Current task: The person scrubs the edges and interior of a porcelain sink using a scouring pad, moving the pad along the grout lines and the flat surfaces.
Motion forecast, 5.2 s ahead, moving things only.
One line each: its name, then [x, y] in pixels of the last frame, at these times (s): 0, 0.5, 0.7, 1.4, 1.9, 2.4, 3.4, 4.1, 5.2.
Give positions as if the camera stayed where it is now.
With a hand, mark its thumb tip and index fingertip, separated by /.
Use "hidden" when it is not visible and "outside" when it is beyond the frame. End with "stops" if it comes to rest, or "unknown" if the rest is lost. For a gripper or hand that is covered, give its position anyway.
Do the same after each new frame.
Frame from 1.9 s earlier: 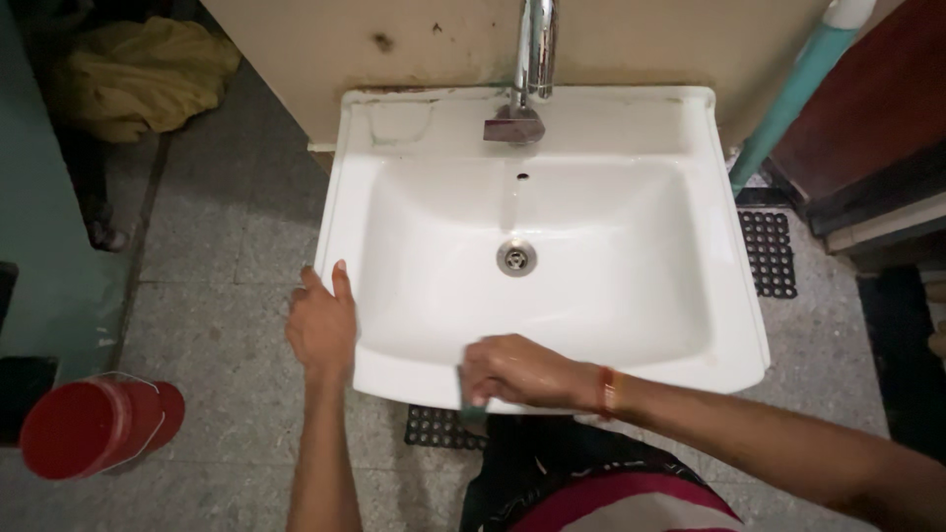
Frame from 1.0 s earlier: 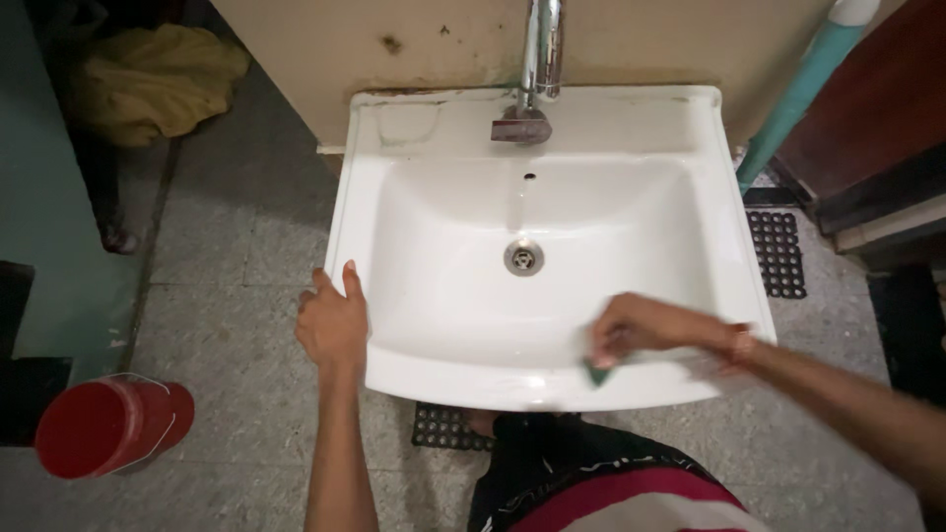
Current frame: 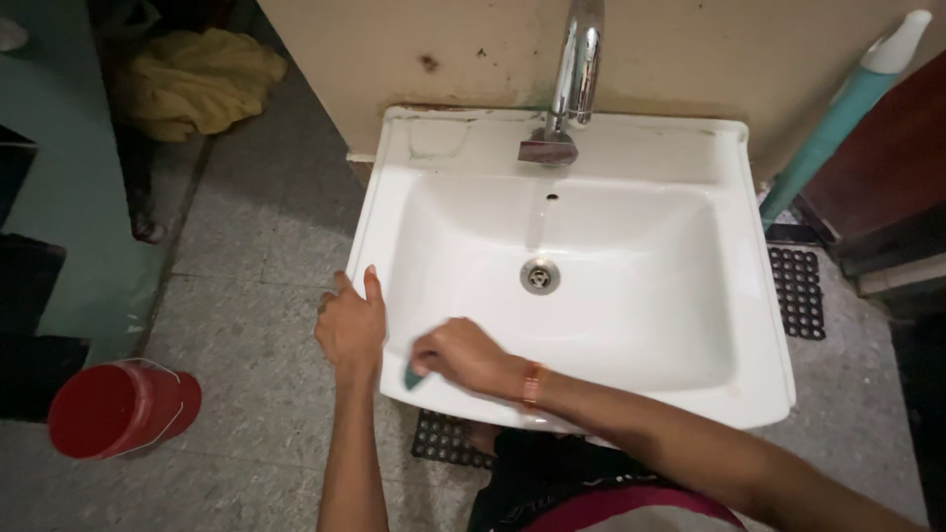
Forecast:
green scouring pad: [412, 374] [469, 390] [379, 366] [385, 357] [440, 355] [428, 317] [362, 342] [377, 247] [383, 222]
left hand: [368, 272]/[336, 279] [367, 274]/[335, 280] [370, 271]/[342, 284] [372, 270]/[348, 281] [375, 269]/[350, 282] [374, 269]/[349, 285] [311, 277]/[343, 290] [320, 310]/[332, 321] [315, 285]/[331, 302]
right hand: [416, 365]/[417, 371] [477, 382]/[474, 392] [393, 360]/[394, 364] [397, 352]/[402, 362] [439, 349]/[451, 357] [420, 306]/[424, 305] [355, 325]/[355, 319] [388, 247]/[384, 251] [394, 236]/[388, 229]

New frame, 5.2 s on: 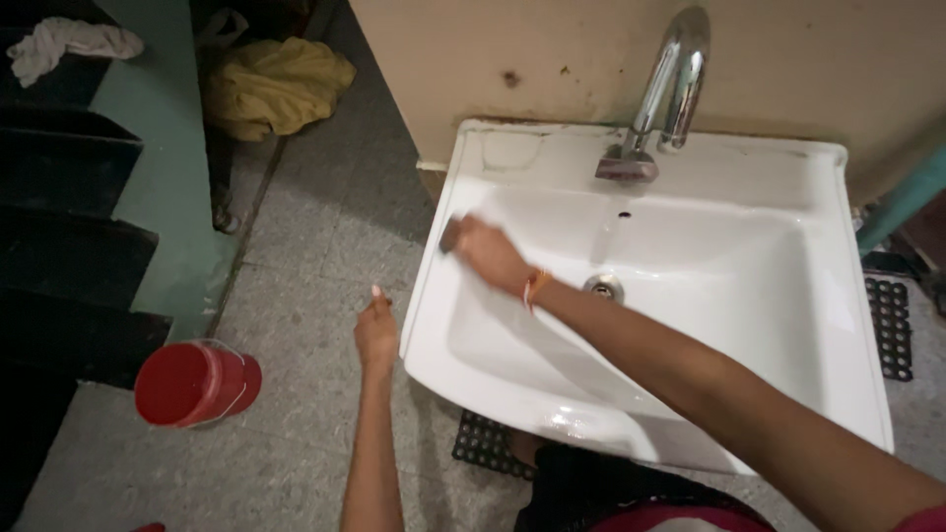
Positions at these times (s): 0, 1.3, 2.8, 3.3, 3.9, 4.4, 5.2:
green scouring pad: [451, 235] [764, 181] [809, 202] [806, 171] [812, 245] [829, 337] [788, 310]
left hand: [378, 289]/[390, 306] [441, 248]/[421, 264] [453, 239]/[411, 236] [453, 237]/[410, 231] [467, 248]/[409, 232] stops
right hand: [461, 249]/[455, 242] [733, 238]/[749, 178] [823, 194]/[834, 211] [818, 175]/[814, 162] [822, 246]/[821, 240] [824, 356]/[831, 346] [784, 338]/[782, 333]

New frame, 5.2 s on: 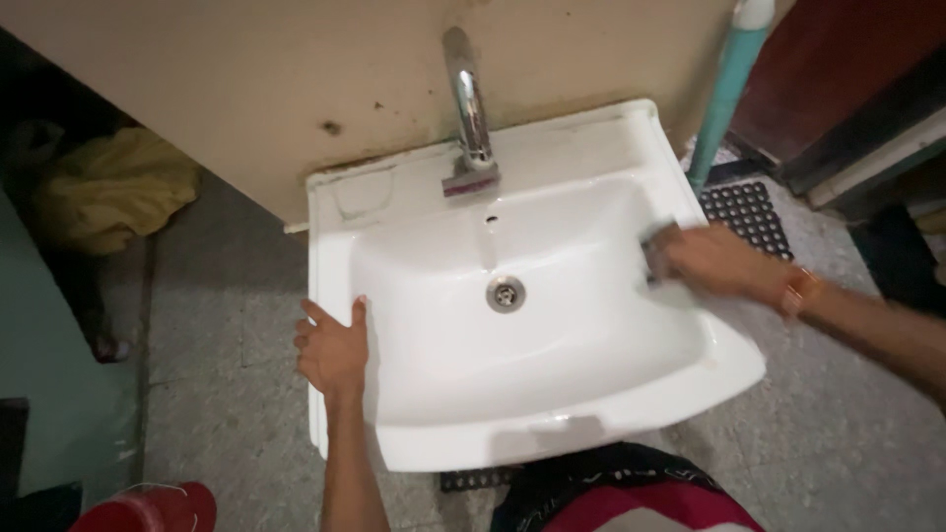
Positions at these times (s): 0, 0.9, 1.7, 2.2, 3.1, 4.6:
green scouring pad: [658, 251] [671, 304] [637, 238] [658, 309] [651, 309] [667, 275]
right hand: [662, 277]/[661, 272] [678, 307]/[668, 286] [643, 244]/[642, 224] [671, 297]/[672, 292] [661, 300]/[668, 303] [685, 283]/[680, 280]

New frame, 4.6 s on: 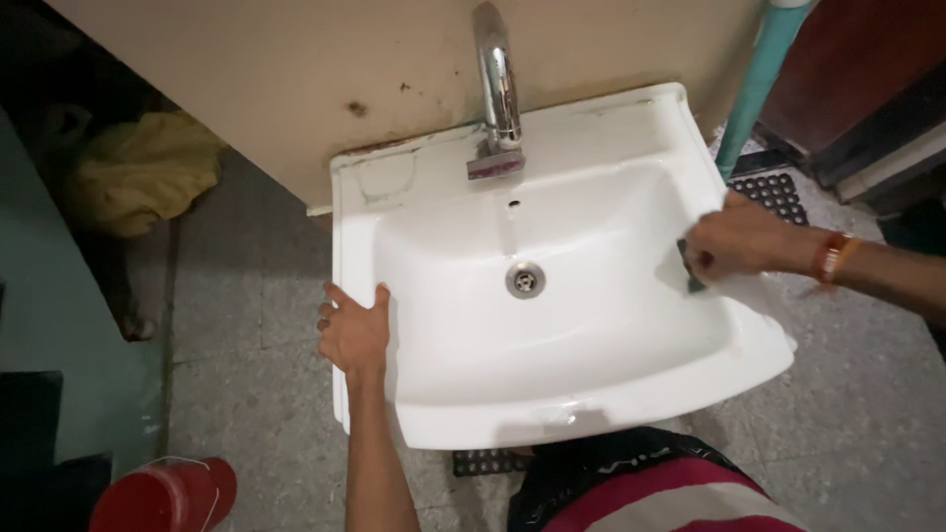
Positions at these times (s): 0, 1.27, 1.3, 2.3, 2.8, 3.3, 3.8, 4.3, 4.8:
green scouring pad: [690, 267] [707, 266] [710, 280] [700, 272] [709, 293] [682, 245] [681, 247] [701, 279] [694, 265]
right hand: [708, 276]/[704, 273] [706, 266]/[710, 255] [704, 273]/[708, 263] [700, 282]/[702, 274] [704, 288]/[707, 281] [698, 255]/[692, 249] [699, 265]/[697, 251] [689, 268]/[690, 261] [693, 260]/[691, 251]

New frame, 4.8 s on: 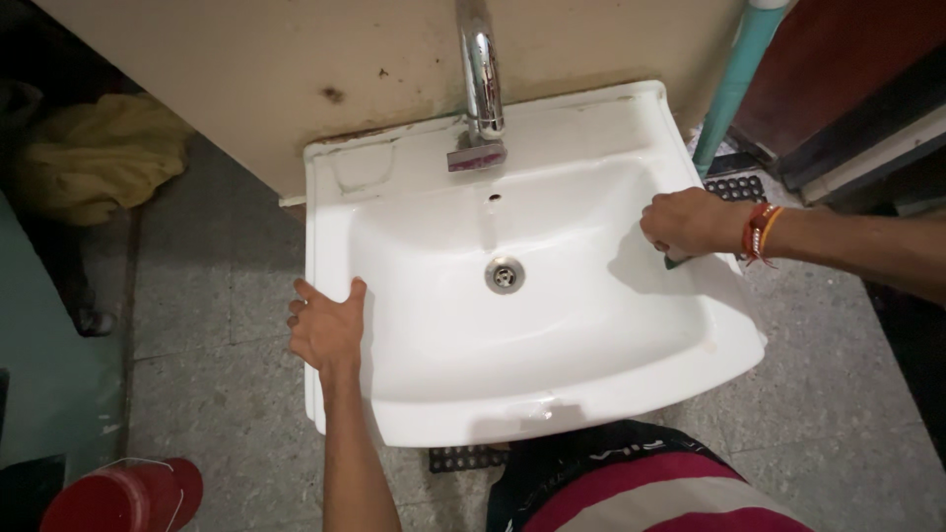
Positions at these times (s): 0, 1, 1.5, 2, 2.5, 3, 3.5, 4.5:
green scouring pad: [673, 259] [653, 248] [644, 243] [642, 251] [653, 193] [736, 281] [707, 210] [734, 252]
right hand: [672, 254]/[670, 245] [647, 214]/[650, 207] [644, 228]/[652, 225] [642, 243]/[648, 235] [661, 226]/[661, 223] [739, 292]/[735, 290] [710, 211]/[707, 210] [721, 232]/[722, 234]

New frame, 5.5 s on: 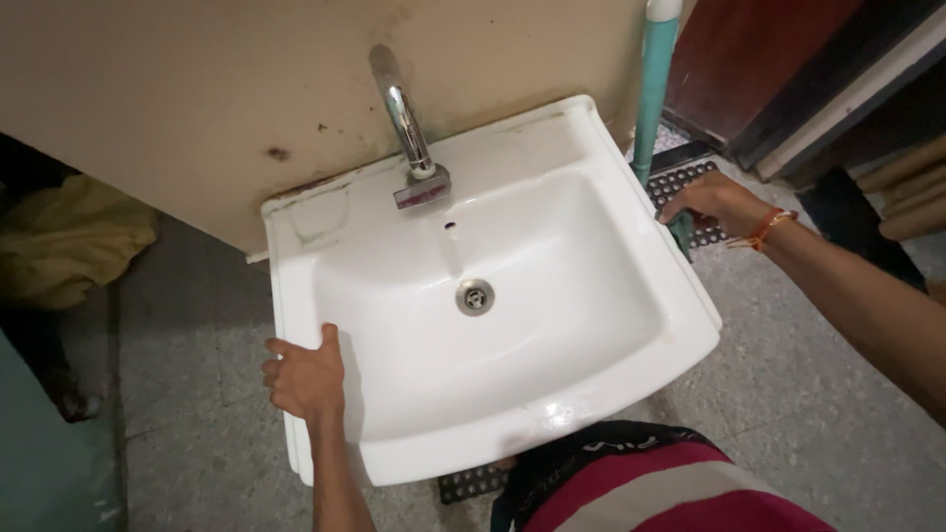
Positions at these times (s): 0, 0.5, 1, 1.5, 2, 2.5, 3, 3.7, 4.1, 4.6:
green scouring pad: [681, 232] [692, 254] [711, 278] [695, 257] [680, 237] [696, 252] [690, 246] [737, 322] [749, 286] [692, 268]
right hand: [666, 216]/[671, 216] [676, 237]/[680, 242] [689, 260]/[699, 259] [674, 248]/[679, 246] [667, 227]/[669, 228] [681, 240]/[684, 242] [671, 235]/[675, 234] [722, 304]/[726, 303] [741, 287]/[739, 285] [680, 265]/[678, 266]

